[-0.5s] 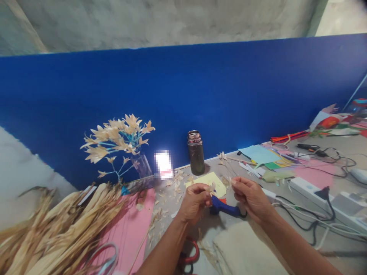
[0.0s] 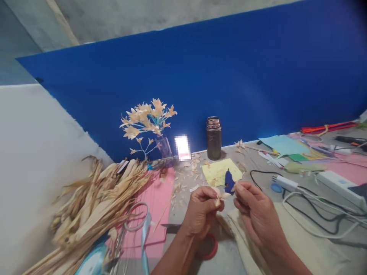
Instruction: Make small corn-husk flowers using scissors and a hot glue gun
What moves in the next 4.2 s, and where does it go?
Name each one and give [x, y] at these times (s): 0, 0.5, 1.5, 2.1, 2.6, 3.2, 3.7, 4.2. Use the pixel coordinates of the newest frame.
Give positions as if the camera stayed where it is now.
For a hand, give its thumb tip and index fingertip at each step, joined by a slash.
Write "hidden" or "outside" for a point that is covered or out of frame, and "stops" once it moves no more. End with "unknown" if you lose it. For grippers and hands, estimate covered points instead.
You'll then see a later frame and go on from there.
small corn-husk flower: [221, 197] [221, 204] [218, 202] [222, 207] [225, 209] [225, 211] [217, 203] [219, 205]
left hand: [222, 203]/[213, 200] [221, 207]/[213, 206] [220, 204]/[210, 199] [212, 202]/[215, 200] [216, 205]/[221, 204] [216, 203]/[221, 204] [215, 201]/[214, 200] unknown
right hand: [236, 186]/[237, 191] [230, 190]/[232, 193] [221, 189]/[222, 191] [227, 193]/[228, 195] [227, 201]/[229, 202] [225, 202]/[226, 204] [221, 200]/[219, 202] [221, 201]/[222, 209]

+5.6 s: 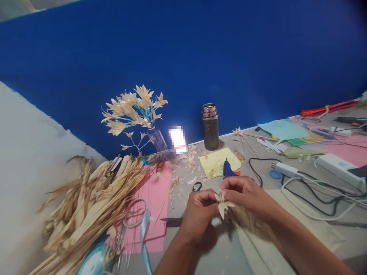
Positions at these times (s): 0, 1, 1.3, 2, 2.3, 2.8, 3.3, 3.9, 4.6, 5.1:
small corn-husk flower: [222, 203] [220, 201] [224, 197] [215, 194] [215, 194] [214, 192] [220, 190] [219, 191] [220, 193] [223, 200]
left hand: [231, 207]/[223, 208] [220, 199]/[216, 200] [221, 198]/[219, 194] [219, 198]/[212, 194] [218, 196]/[211, 195] [216, 192]/[210, 194] [216, 194]/[214, 191] [218, 193]/[215, 194] [219, 195]/[218, 198] [218, 197]/[221, 207]
right hand: [219, 194]/[224, 199] [221, 192]/[227, 204] [225, 188]/[232, 200] [224, 189]/[225, 202] [221, 195]/[216, 196] [218, 193]/[216, 196] [220, 195]/[218, 196] [221, 197]/[219, 195] [223, 197]/[222, 200] [225, 197]/[227, 203]

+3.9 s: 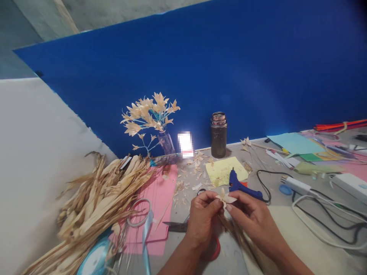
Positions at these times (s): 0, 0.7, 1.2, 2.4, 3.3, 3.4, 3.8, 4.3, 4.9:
small corn-husk flower: [225, 199] [225, 201] [229, 207] [207, 184] [198, 186] [199, 187] [194, 182] [195, 182] [201, 186]
left hand: [224, 200]/[220, 201] [225, 202]/[223, 206] [224, 204]/[226, 215] [206, 187]/[205, 192] [203, 190]/[202, 194] [203, 190]/[200, 195] [196, 183]/[195, 190] [197, 185]/[194, 190] [203, 190]/[203, 195]
right hand: [227, 205]/[225, 203] [229, 205]/[228, 209] [231, 205]/[232, 211] [202, 190]/[211, 196] [209, 195]/[214, 200] [209, 196]/[213, 202] [211, 203]/[214, 209] [208, 206]/[214, 212] [209, 190]/[211, 197]

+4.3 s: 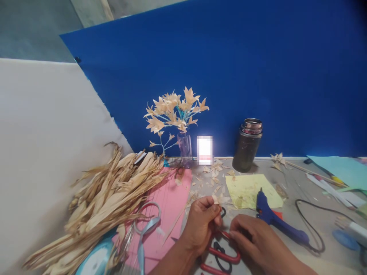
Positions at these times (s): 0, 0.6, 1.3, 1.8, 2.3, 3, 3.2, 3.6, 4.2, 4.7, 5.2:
small corn-husk flower: [218, 199] [225, 206] [239, 220] [241, 225] [238, 221] [243, 228] [241, 223] [233, 211] [235, 218] [235, 220] [236, 222]
left hand: [223, 206]/[215, 209] [229, 214]/[226, 218] [240, 224]/[233, 225] [238, 226]/[236, 230] [240, 224]/[233, 226] [239, 227]/[239, 232] [237, 223]/[236, 228] [236, 220]/[229, 222] [236, 223]/[235, 223] [235, 222]/[236, 226] [235, 223]/[230, 226]
right hand: [230, 232]/[237, 243] [236, 214]/[237, 224] [238, 220]/[241, 225] [238, 224]/[241, 226] [239, 226]/[243, 227] [239, 224]/[247, 230] [239, 221]/[243, 226] [240, 216]/[241, 215] [237, 218]/[238, 214] [235, 220]/[238, 222] [241, 221]/[236, 225]

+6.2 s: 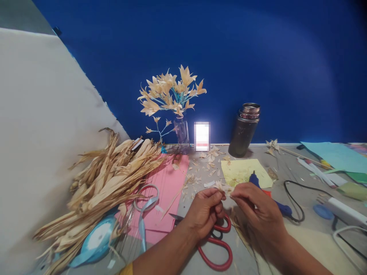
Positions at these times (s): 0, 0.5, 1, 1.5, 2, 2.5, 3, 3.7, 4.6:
small corn-husk flower: [221, 192] [228, 198] [229, 191] [227, 193] [223, 191] [214, 187] stops
blue hot glue gun: [263, 192] [263, 192] [263, 192] [263, 192] [263, 192] [260, 194] [259, 192] [262, 189] [285, 180]
left hand: [225, 194]/[222, 197] [230, 199]/[227, 203] [224, 195]/[222, 197] [226, 196]/[225, 197] [222, 191]/[220, 192] [217, 186]/[216, 188] stops
right hand: [235, 195]/[232, 200] [236, 196]/[230, 199] [234, 191]/[235, 195] [232, 190]/[231, 191] [228, 195]/[231, 203] [258, 197]/[261, 193] [264, 199]/[264, 193] [263, 195]/[265, 195] [285, 184]/[267, 183]

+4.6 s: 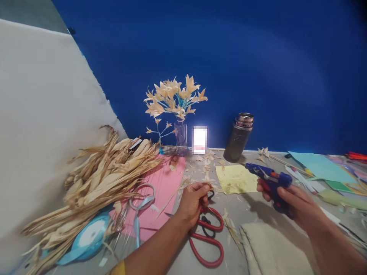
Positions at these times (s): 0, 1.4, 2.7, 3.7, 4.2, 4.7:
small corn-husk flower: [210, 187] [212, 187] [227, 203] [222, 199] stops
blue hot glue gun: [273, 183] [250, 202] [251, 196] stops
left hand: [213, 187]/[210, 188] [213, 188]/[212, 189] [227, 202]/[224, 205] [220, 200]/[220, 204] [219, 199]/[220, 203] [217, 197]/[218, 201]
right hand: [273, 187]/[258, 186] [262, 218]/[253, 218] [232, 198]/[235, 205] [243, 219]/[241, 223] [235, 219]/[234, 223] [233, 216]/[235, 224]

